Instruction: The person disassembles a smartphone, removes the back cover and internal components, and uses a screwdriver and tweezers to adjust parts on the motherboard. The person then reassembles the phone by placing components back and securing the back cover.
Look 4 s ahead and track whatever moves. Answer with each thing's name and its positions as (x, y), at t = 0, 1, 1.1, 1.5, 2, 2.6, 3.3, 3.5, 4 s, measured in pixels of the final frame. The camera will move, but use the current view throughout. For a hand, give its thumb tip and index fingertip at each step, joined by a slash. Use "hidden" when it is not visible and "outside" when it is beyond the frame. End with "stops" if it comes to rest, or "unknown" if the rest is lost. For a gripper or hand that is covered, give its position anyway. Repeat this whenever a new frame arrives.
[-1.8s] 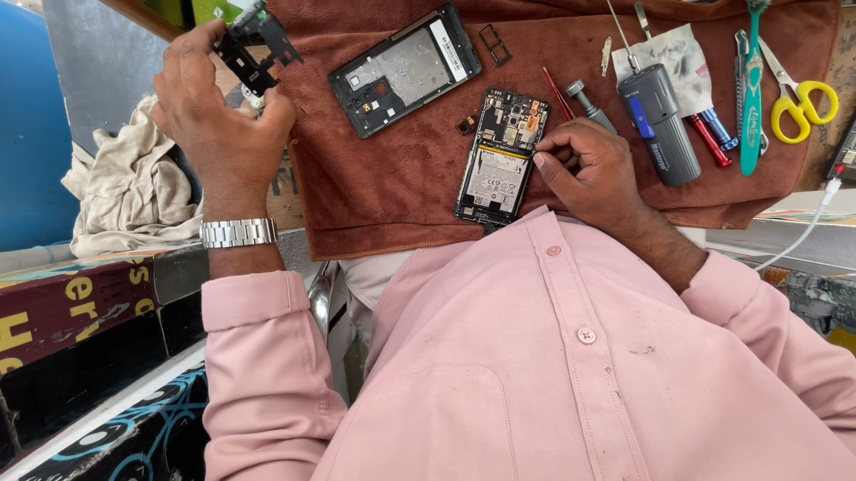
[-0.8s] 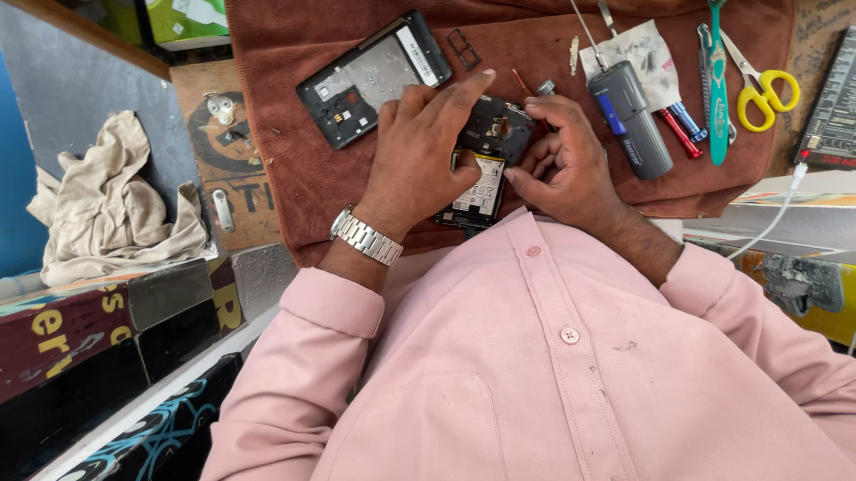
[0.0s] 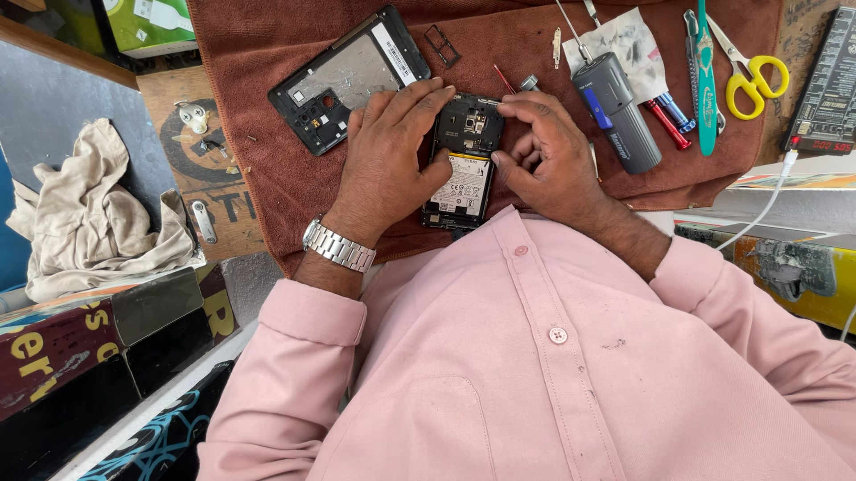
black plastic motherboard cover: (469, 126) (469, 124) (469, 124) (470, 125) (469, 125) (471, 127) (355, 186) stops
grey precision screwdriver: (531, 84) (531, 84) (531, 84) (531, 84) (531, 84) (531, 84) (525, 115) (534, 112) (506, 145)
left hand: (437, 160)/(448, 91) (438, 158)/(444, 87) (438, 158)/(444, 87) (441, 159)/(447, 93) (447, 153)/(444, 89) (451, 139)/(454, 87) (334, 118)/(328, 111) (324, 94)/(315, 87) (330, 97)/(320, 94)
right hand: (500, 158)/(502, 109) (498, 162)/(500, 112) (498, 160)/(500, 112) (498, 163)/(502, 110) (500, 153)/(503, 113) (505, 157)/(514, 115) (539, 125)/(547, 87) (549, 119)/(561, 100) (529, 146)/(566, 110)

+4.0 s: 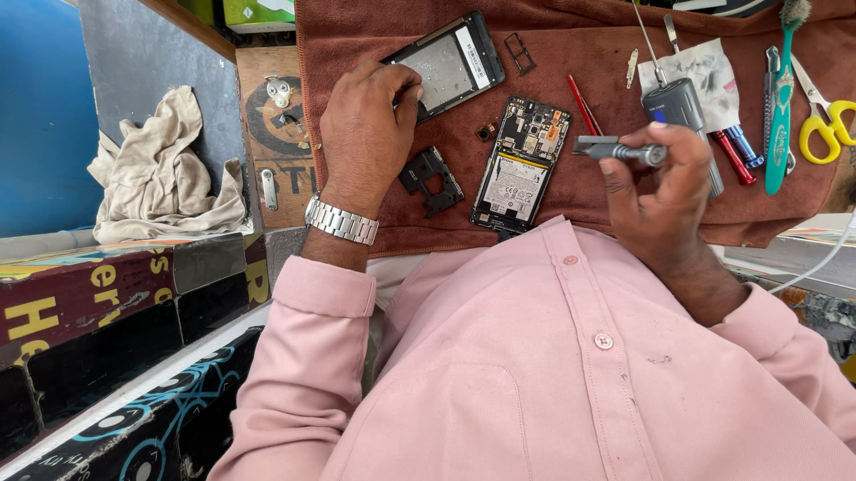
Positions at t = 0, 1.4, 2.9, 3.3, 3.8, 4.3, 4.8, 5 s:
opened smartphone with exposed battery: (522, 166) (522, 166) (522, 166) (522, 166) (532, 158) (527, 149) (522, 162) (527, 160)
grey precision screwdriver: (619, 151) (612, 150) (620, 145) (613, 150) (606, 151) (650, 136) (643, 138) (633, 135)
left hand: (417, 90)/(408, 86) (459, 76)/(456, 70) (540, 161)/(543, 154) (542, 165)/(544, 157) (537, 158)/(551, 139) (563, 187)/(560, 176) (535, 215)/(506, 141) (535, 220)/(501, 140)
right hand: (606, 160)/(652, 129) (597, 161)/(641, 131) (590, 163)/(651, 109) (585, 169)/(638, 120) (583, 168)/(629, 120) (629, 152)/(694, 112) (623, 150)/(682, 114) (614, 149)/(670, 112)

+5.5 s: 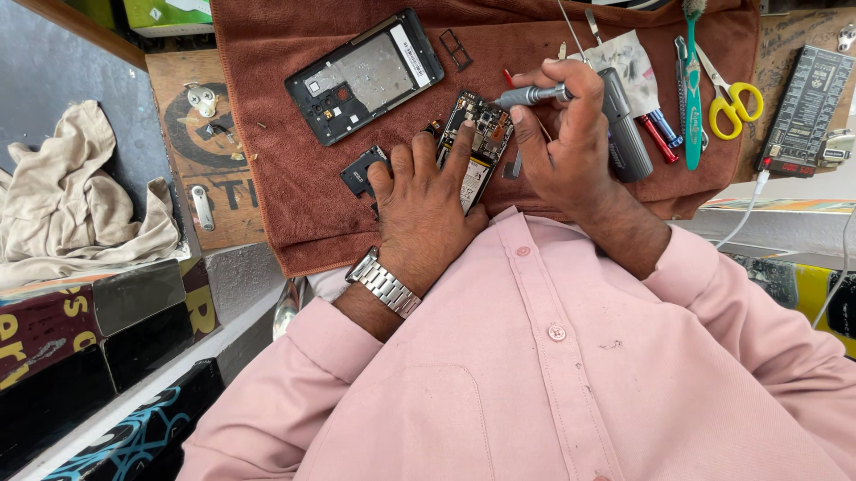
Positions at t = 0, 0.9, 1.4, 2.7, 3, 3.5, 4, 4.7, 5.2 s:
grey precision screwdriver: (530, 96) (510, 97) (494, 101) hidden hidden hidden hidden hidden (485, 97)
right hand: (518, 108)/(548, 66) (504, 110)/(517, 70) (493, 113)/(493, 82) (463, 87)/(477, 51) (473, 87)/(481, 64) (472, 99)/(477, 56) (467, 103)/(480, 89) (472, 115)/(470, 73) (477, 103)/(488, 85)

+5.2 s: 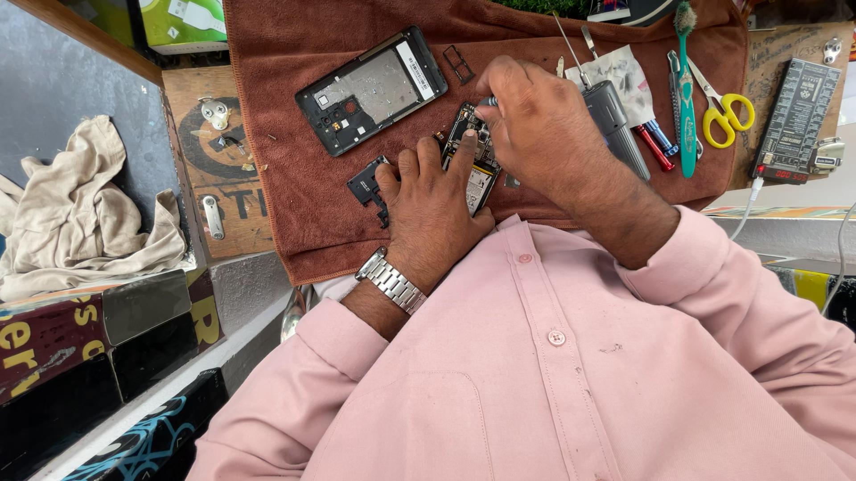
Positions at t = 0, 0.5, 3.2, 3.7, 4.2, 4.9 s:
grey precision screwdriver: (488, 103) (512, 97) (546, 83) stops
right hand: (480, 109)/(491, 91) (491, 97)/(514, 89) unknown

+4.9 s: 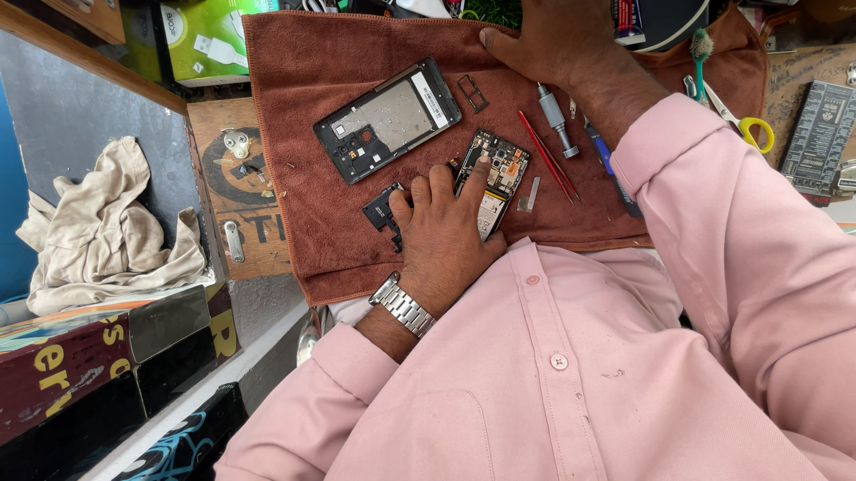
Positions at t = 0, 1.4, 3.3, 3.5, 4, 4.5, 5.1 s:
small camera module: (453, 163) (453, 163) (453, 163) (451, 164) (445, 165) (494, 177) (520, 201)
left hand: (498, 245)/(481, 160) (498, 246)/(480, 162) (498, 243)/(479, 161) (494, 224)/(465, 155) (441, 183)/(434, 150) (486, 190)/(479, 182) (515, 207)/(508, 191)

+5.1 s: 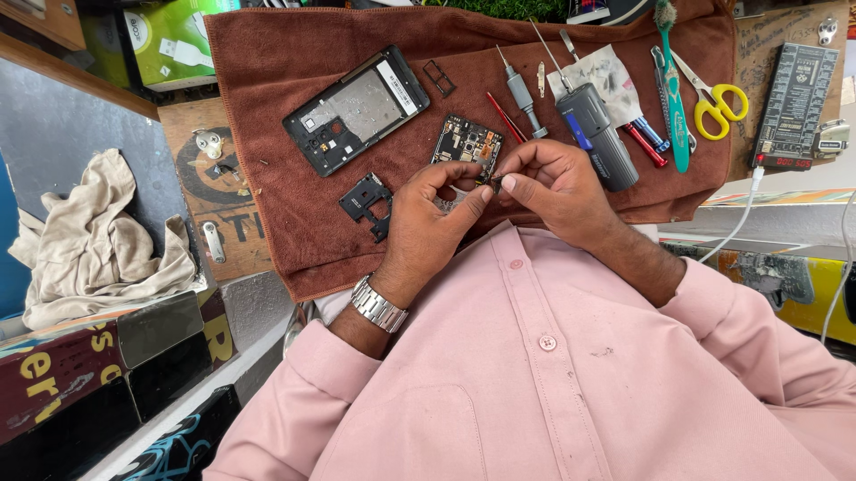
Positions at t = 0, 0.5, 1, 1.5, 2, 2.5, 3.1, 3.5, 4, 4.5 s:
black plastic motherboard cover: (366, 204) (366, 204) (366, 204) (384, 216) (390, 194) (478, 192) (511, 156) (523, 142) (473, 164) (474, 170)
opened smartphone with exposed battery: (459, 170) (459, 170) (459, 170) (459, 170) (459, 170) (459, 170) (460, 179) (462, 179) (461, 203) (460, 209)
small camera module: (492, 184) (481, 188) (440, 180) (397, 172) stops
left hand: (487, 191)/(480, 176) (477, 184)/(475, 190) (456, 176)/(448, 179) (372, 183)/(353, 171) (398, 206)/(373, 194) (474, 195)/(443, 175) (468, 223)/(429, 153) (455, 187)/(448, 169) (429, 191)/(454, 150) (433, 176)/(462, 168)
right hand: (507, 183)/(501, 175) (496, 209)/(493, 188) (506, 192)/(509, 171) (502, 196)/(504, 170) (502, 203)/(500, 180) (497, 223)/(502, 184) (517, 188)/(532, 150) (524, 183)/(548, 146) (490, 202)/(496, 161) (486, 202)/(489, 166)

